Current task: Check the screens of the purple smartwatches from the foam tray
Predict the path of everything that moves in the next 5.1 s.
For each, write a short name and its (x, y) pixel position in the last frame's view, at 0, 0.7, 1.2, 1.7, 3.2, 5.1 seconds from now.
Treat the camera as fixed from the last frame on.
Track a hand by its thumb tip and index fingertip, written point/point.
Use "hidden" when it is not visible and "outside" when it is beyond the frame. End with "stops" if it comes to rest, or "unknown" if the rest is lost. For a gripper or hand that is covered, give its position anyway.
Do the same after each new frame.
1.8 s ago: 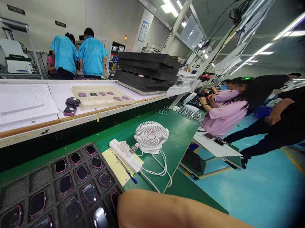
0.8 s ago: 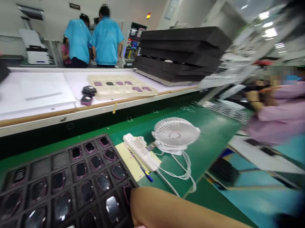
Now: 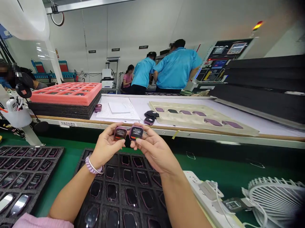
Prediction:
purple smartwatch: (121, 133) (123, 135) (120, 129) (112, 105) (109, 118) (57, 115)
purple smartwatch: (137, 132) (137, 135) (136, 129) (130, 108) (128, 120) (170, 139)
left hand: (128, 140)/(123, 123) (125, 137)/(124, 123) (121, 131)/(124, 113) (121, 112)/(118, 90) (122, 120)/(118, 102) (54, 122)/(57, 107)
right hand: (135, 138)/(134, 124) (133, 135)/(134, 127) (135, 128)/(134, 119) (136, 102)/(132, 96) (131, 120)/(128, 107) (168, 135)/(151, 125)

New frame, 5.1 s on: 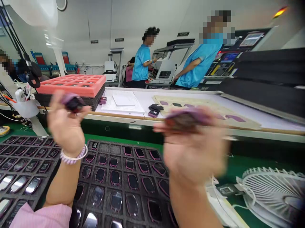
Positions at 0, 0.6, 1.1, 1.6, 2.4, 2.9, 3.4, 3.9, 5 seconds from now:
purple smartwatch: (73, 103) (108, 142) (104, 147) (104, 148) (104, 148) hidden hidden hidden hidden
purple smartwatch: (185, 120) (119, 145) (116, 148) stops
purple smartwatch: (128, 151) hidden hidden hidden (112, 121) (118, 124) (118, 125) (119, 126) (120, 127)
purple smartwatch: (140, 153) (140, 153) (140, 153) (136, 143) (129, 127) (131, 127) (135, 127) (135, 127) (135, 129)
left hand: (68, 110)/(69, 96) (110, 147)/(110, 135) (107, 151)/(106, 139) (132, 154)/(127, 150) (121, 121)/(118, 118) (123, 129)/(122, 117) (123, 129)/(121, 118) (124, 130)/(122, 120) (125, 131)/(123, 120)
right hand: (176, 123)/(159, 115) (119, 149)/(117, 139) (114, 151)/(114, 140) (137, 151)/(140, 151) (132, 124)/(127, 122) (135, 131)/(133, 120) (140, 128)/(136, 119) (140, 129)/(136, 120) (141, 131)/(137, 122)

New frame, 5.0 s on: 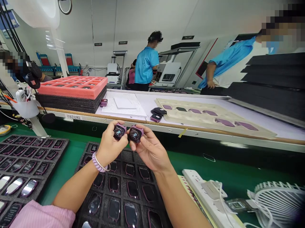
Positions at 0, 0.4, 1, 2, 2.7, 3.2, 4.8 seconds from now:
purple smartwatch: (119, 132) (119, 132) (119, 131) (121, 129) (124, 131) (125, 131) (127, 134)
left hand: (125, 136)/(123, 124) (125, 135)/(123, 124) (126, 135)/(123, 124) (121, 122)/(122, 119) (125, 135)/(126, 124) stops
right hand: (141, 136)/(137, 126) (140, 138)/(137, 126) (140, 138)/(136, 127) (143, 128)/(138, 121) (137, 135)/(138, 126) stops

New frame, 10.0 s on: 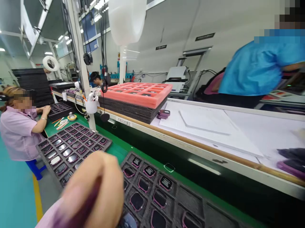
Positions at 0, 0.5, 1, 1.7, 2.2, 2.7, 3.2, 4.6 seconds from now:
purple smartwatch: hidden (206, 160) (214, 162) (219, 159) (232, 107) (227, 98) (229, 94) (216, 147)
purple smartwatch: hidden (248, 181) (256, 182) (266, 183) outside (295, 99) outside (282, 171)

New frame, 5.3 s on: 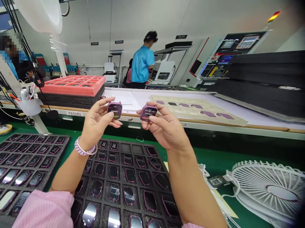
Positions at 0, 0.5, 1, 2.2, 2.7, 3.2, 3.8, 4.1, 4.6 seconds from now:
purple smartwatch: (114, 110) (110, 113) (104, 114) hidden hidden (115, 122) (127, 138) (126, 147) (127, 149)
purple smartwatch: (149, 113) (153, 116) (156, 119) (147, 121) hidden hidden (140, 138) (138, 148) (139, 149)
left hand: (117, 113)/(115, 100) (104, 113)/(107, 101) (100, 115)/(102, 100) unknown

